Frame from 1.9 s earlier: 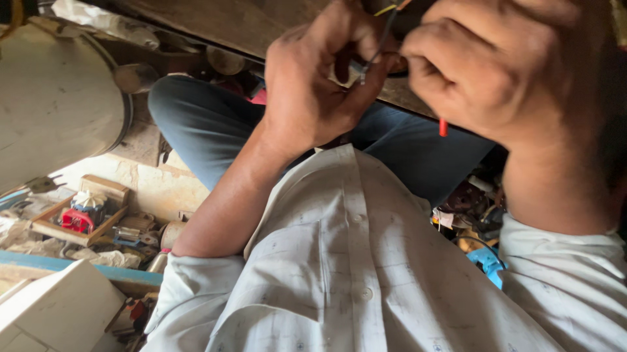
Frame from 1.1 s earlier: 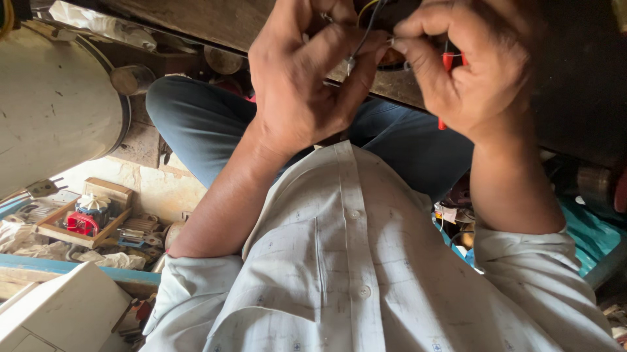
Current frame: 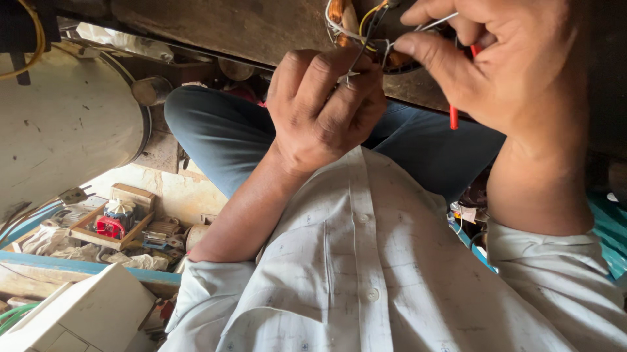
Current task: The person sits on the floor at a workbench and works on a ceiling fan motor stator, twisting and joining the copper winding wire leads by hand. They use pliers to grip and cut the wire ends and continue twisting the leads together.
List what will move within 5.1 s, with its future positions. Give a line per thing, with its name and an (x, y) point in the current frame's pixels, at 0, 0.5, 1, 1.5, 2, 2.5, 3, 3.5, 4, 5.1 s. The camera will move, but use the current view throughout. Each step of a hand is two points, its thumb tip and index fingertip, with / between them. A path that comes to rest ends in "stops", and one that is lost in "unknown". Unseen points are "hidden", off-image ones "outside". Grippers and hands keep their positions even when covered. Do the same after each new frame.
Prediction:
fan motor stator with copper windings: (384, 20) (387, 19) (386, 18) (386, 19) (394, 15) (400, 5) (392, 10) (392, 5) outside outside
bundle of white thread: hidden hidden hidden hidden hidden (506, 32) (496, 30) (493, 30) (485, 31) hidden
left hand: (366, 68)/(371, 71) (372, 69)/(380, 71) (373, 71)/(380, 73) (374, 75)/(381, 77) (370, 73)/(383, 75) (391, 105)/(384, 98) (378, 72)/(370, 60) (387, 82)/(379, 40) (379, 49)/(374, 40) (379, 62)/(382, 39)
right hand: (412, 35)/(425, 15) (415, 31)/(424, 21) (421, 34)/(432, 23) (422, 38)/(440, 31) (439, 44)/(470, 40) (412, 106)/(427, 104) (411, 82)/(429, 68) (400, 70)/(404, 66) (402, 61)/(401, 65) (404, 46)/(428, 29)

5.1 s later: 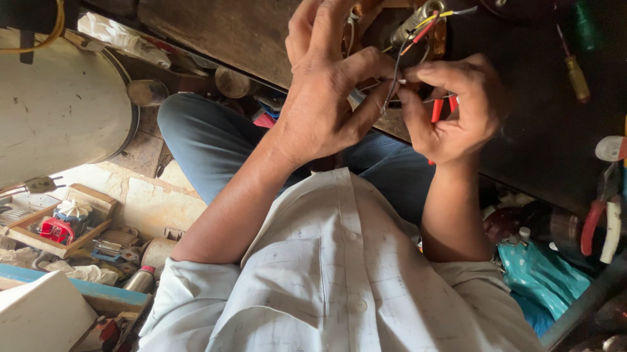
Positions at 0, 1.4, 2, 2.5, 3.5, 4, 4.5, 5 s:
fan motor stator with copper windings: (397, 37) (408, 40) (406, 39) (405, 54) (406, 61) (404, 57) (411, 53) (410, 48)
red-handled cutting pliers: (444, 106) (444, 106) (444, 106) (444, 106) (443, 137) (451, 216) (428, 169) (391, 162)
left hand: (385, 92)/(390, 73) (385, 114)/(392, 100) (379, 114)/(391, 79) (366, 117)/(377, 95) (383, 106)/(384, 93) (379, 98)/(379, 94) (379, 105)/(376, 94) (388, 105)/(384, 94)
right hand: (406, 83)/(428, 71) (425, 69)/(434, 66) (406, 98)/(415, 92) (390, 104)/(404, 103) (442, 171)/(451, 159) (470, 248)/(450, 223) (409, 194)/(426, 203) (397, 187)/(378, 181)

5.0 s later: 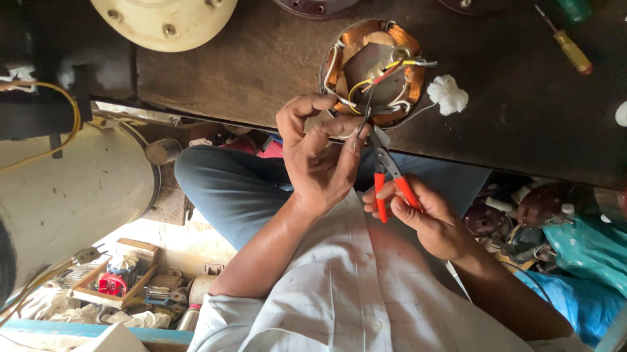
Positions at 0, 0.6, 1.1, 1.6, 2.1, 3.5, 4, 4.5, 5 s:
fan motor stator with copper windings: (372, 74) (371, 71) (370, 69) (371, 69) (373, 73) (326, 74) (338, 74) (348, 80) (370, 71)
red-handled cutting pliers: (389, 176) (387, 167) (389, 165) (387, 166) (389, 165) hidden (396, 133) (407, 134) (386, 163)
left hand: (365, 130)/(358, 122) (362, 130)/(355, 122) (362, 131)/(355, 120) (358, 128)/(350, 123) (359, 130)/(349, 123) (360, 110)/(351, 98) (365, 109)/(358, 97) (361, 113)/(354, 104) (354, 124)/(345, 123)
right hand: (397, 201)/(380, 198) (393, 193)/(379, 191) (396, 193)/(390, 198) (398, 191)/(385, 196) (399, 189)/(388, 194) (352, 115)/(343, 120) (363, 125)/(350, 125) (391, 132)/(374, 128) (400, 185)/(383, 190)

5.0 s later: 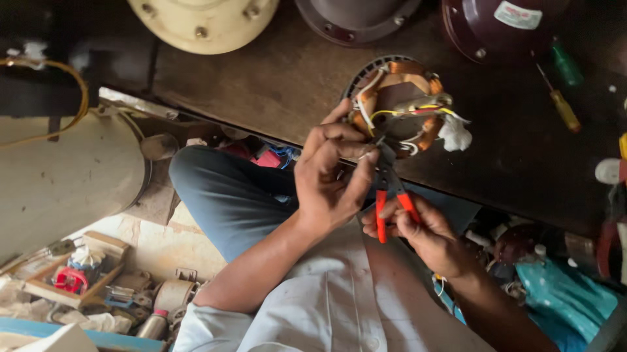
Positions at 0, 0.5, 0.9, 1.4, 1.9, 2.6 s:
right hand: (404, 214)/(386, 217) (384, 238)/(386, 230) (394, 219)/(379, 226) (398, 220)/(387, 232) (401, 219)/(386, 230) (405, 220)/(388, 228)

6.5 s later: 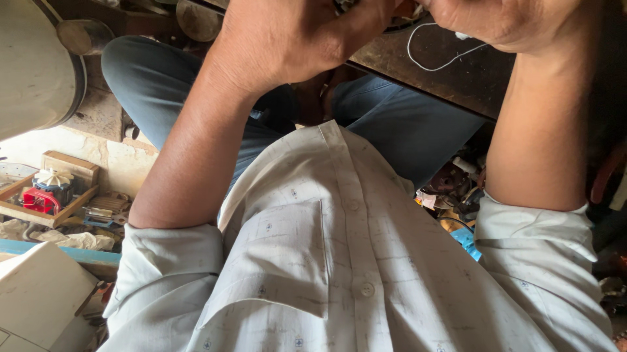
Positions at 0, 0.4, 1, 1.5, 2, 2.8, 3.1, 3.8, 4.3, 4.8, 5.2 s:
fan motor stator with copper windings: (382, 8) (387, 2) outside outside outside stops
short piece of thin copper wire: hidden hidden hidden hidden hidden hidden hidden hidden hidden (453, 124) (438, 95)

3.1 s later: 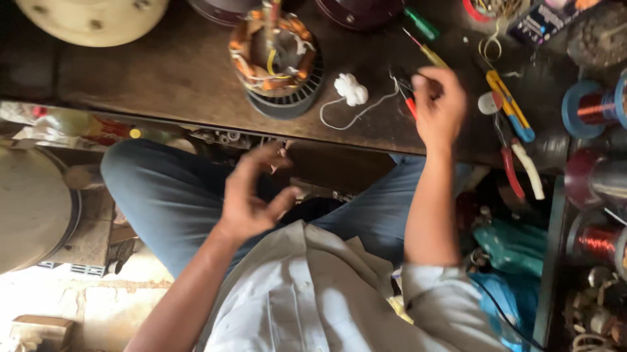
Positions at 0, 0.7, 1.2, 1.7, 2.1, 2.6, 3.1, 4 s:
bundle of white thread: (351, 90) (351, 90) (351, 90) (351, 90) (351, 90) (345, 78) stops
short piece of thin copper wire: hidden hidden hidden (360, 140) (345, 127) (387, 112) (368, 132) (351, 134)
left hand: (299, 187)/(277, 146) (407, 138)/(404, 100) (367, 139)/(366, 114) (349, 151)/(353, 139) (335, 140)/(337, 139) (378, 119)/(381, 111) (353, 139)/(355, 127) (344, 132)/(349, 139)
right hand: (413, 69)/(422, 62) (418, 42)/(425, 45) (409, 87)/(408, 87) (370, 143)/(370, 137) (395, 66)/(404, 62) (397, 98)/(400, 94) (388, 126)/(381, 121) (357, 130)/(370, 118)

